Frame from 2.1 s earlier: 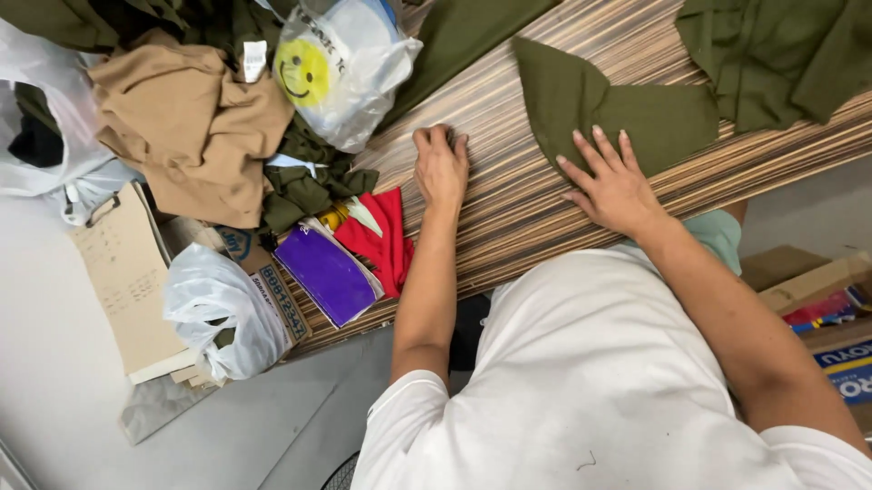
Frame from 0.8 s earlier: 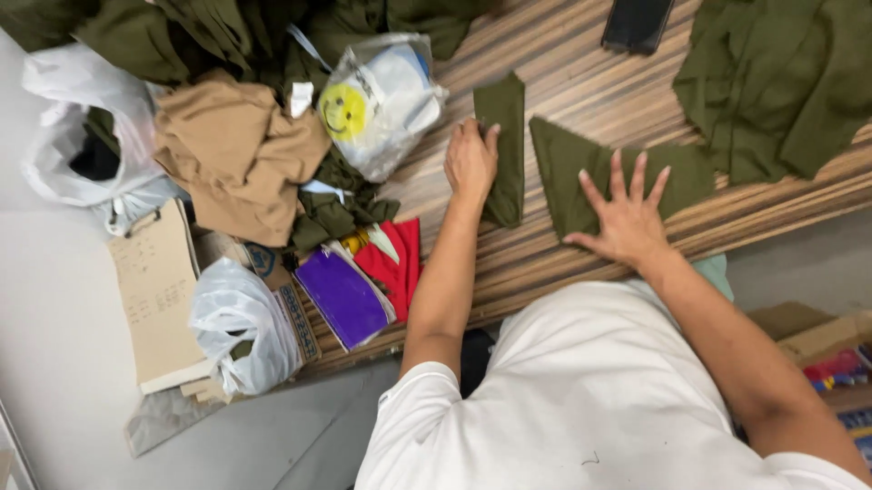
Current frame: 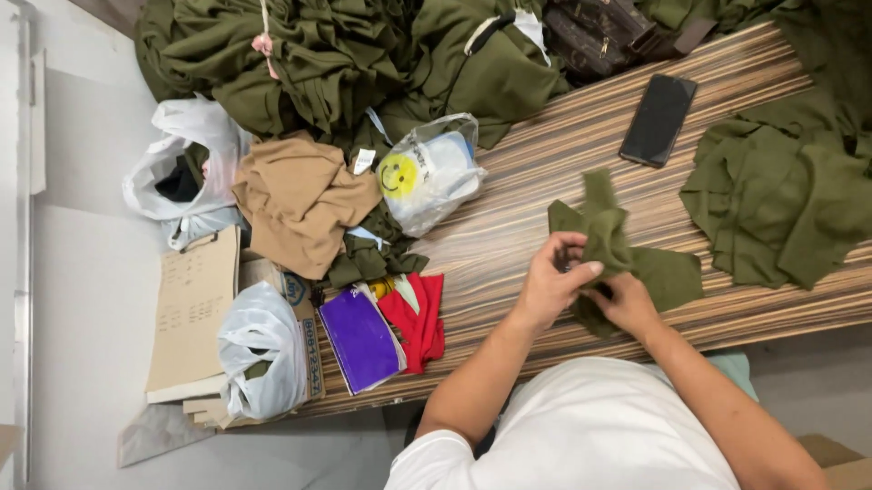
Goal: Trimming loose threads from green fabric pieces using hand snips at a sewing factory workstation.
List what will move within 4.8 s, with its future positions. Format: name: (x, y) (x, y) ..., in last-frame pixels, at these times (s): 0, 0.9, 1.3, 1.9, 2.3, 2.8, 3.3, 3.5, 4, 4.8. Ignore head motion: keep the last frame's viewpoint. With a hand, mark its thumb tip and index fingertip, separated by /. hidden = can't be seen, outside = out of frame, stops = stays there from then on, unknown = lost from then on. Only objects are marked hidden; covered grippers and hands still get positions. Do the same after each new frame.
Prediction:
green curved fabric panel: (605, 234) (612, 249) (612, 238) (614, 273) (612, 276) (591, 256) (591, 258) (600, 262) (610, 269) (622, 276)
green curved fabric panel: (657, 276) (657, 276) (657, 276) (657, 276) (653, 297) (648, 320) (669, 318) (668, 315) (681, 329) (635, 329)
blue thread snips: hidden (535, 253) (544, 234) (528, 279) (510, 228) (481, 250) stops
left hand: (598, 262)/(584, 243) (548, 236)/(552, 251) (567, 221)/(553, 248) (551, 281)/(536, 272) (520, 229)/(505, 223) (677, 277)/(658, 260) (687, 287)/(677, 275) (670, 261)/(671, 261) (677, 276)/(678, 272) (570, 235)/(577, 207)
right hand: (584, 292)/(584, 274) (675, 251)/(686, 268) (685, 240)/(670, 242) (660, 321)/(658, 325) (676, 271)/(712, 281) (688, 277)/(699, 265) (695, 281)/(709, 285) (691, 290)/(689, 285) (701, 274)/(707, 284) (673, 291)/(692, 288)

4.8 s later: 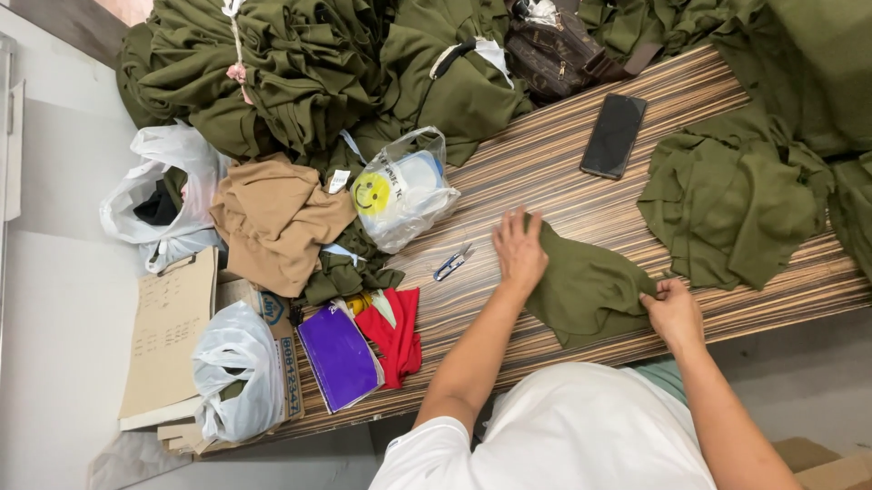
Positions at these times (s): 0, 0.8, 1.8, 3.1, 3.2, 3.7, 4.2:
green curved fabric panel: (589, 283) (581, 280) (577, 269) (542, 242) (531, 241) (549, 196) (531, 184)
green curved fabric panel: (586, 327) (575, 295) (565, 273) hidden hidden hidden hidden
smiley-face plastic bag with container: (402, 192) (402, 192) (402, 192) (402, 192) (402, 192) (390, 186) (386, 183)
left hand: (536, 245)/(541, 218) (505, 244)/(506, 231) (459, 253)/(471, 236) (458, 224)/(455, 220) (458, 216)/(462, 205) (437, 194)/(438, 185) (439, 196)/(439, 185)
right hand: (637, 296)/(655, 292) (645, 285)/(659, 292) (698, 300)/(690, 278) (581, 231)/(585, 207) (537, 248)/(537, 220) (487, 223)/(485, 191) (458, 217)/(461, 180)

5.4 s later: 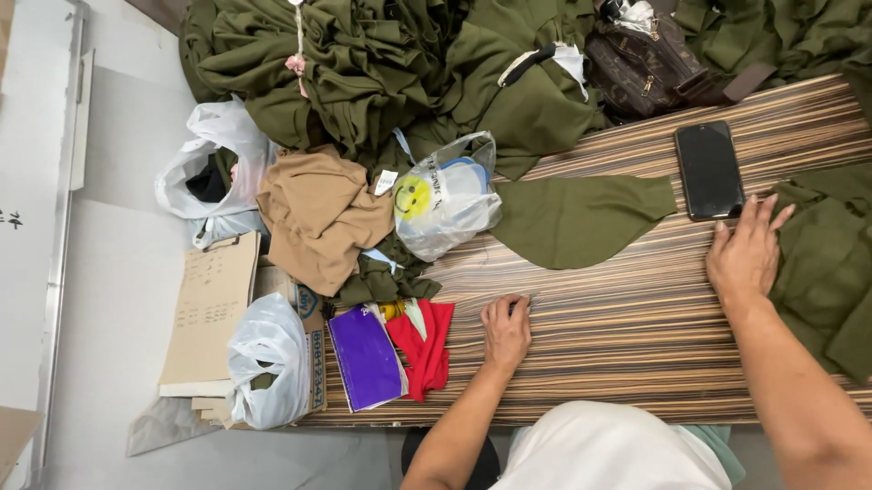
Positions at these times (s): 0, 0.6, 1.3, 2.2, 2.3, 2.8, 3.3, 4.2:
right hand: (723, 220)/(754, 195) (696, 233)/(693, 230) (698, 234)/(700, 228) (699, 235)/(699, 228) (698, 235)/(699, 229) (697, 235)/(699, 227) (695, 235)/(698, 227) (833, 447)/(852, 452)

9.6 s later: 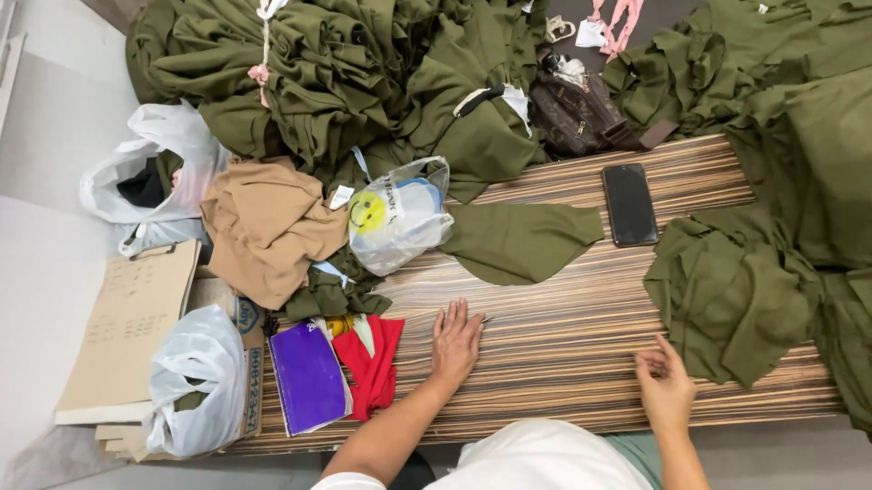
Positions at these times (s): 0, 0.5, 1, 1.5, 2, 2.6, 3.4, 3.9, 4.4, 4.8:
small green fabric piece: hidden hidden hidden hidden hidden hidden hidden (775, 314) (679, 353) (583, 342)
right hand: (638, 359)/(655, 335) (653, 355)/(670, 338) (653, 351)/(662, 351) (648, 349)/(660, 343) (651, 350)/(650, 346) (650, 354)/(652, 342) (680, 315)/(697, 307) (802, 301)/(806, 302) (729, 308)/(703, 294) (590, 331)/(596, 320)

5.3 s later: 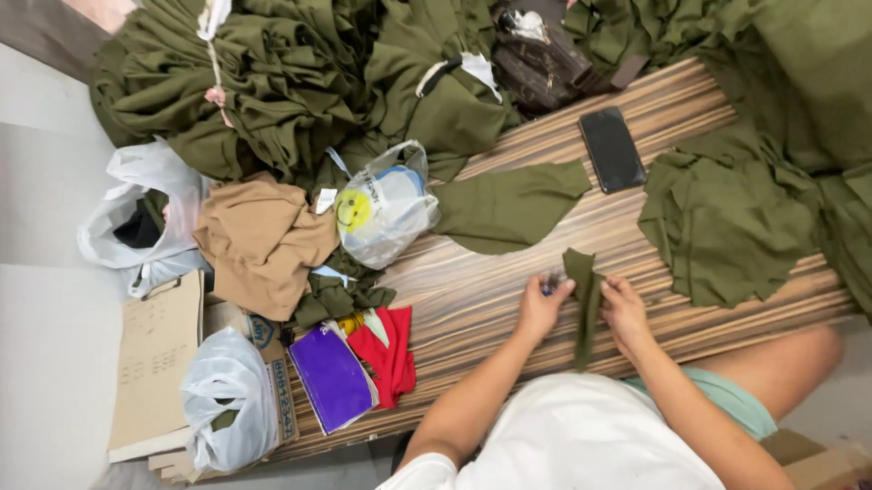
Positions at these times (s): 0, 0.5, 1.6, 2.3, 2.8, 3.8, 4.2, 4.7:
blue thread snips: (550, 283) (546, 286) (486, 280) (528, 300) (555, 299) (555, 301) (557, 309) hidden
small green fabric piece: (583, 299) (574, 310) (550, 282) (563, 291) (595, 315) (604, 341) (602, 350) (619, 345)
left hand: (575, 287)/(554, 286) (569, 293)/(559, 278) (490, 276)/(486, 273) (546, 296)/(537, 294) (586, 303)/(581, 293) (583, 304)/(580, 295) (581, 312)/(578, 303) (605, 349)/(607, 310)
right hand: (602, 285)/(602, 282) (615, 287)/(603, 292) (619, 277)/(638, 267) (586, 280)/(597, 274) (599, 313)/(597, 293) (618, 315)/(611, 311) (612, 330)/(611, 321) (635, 328)/(619, 322)

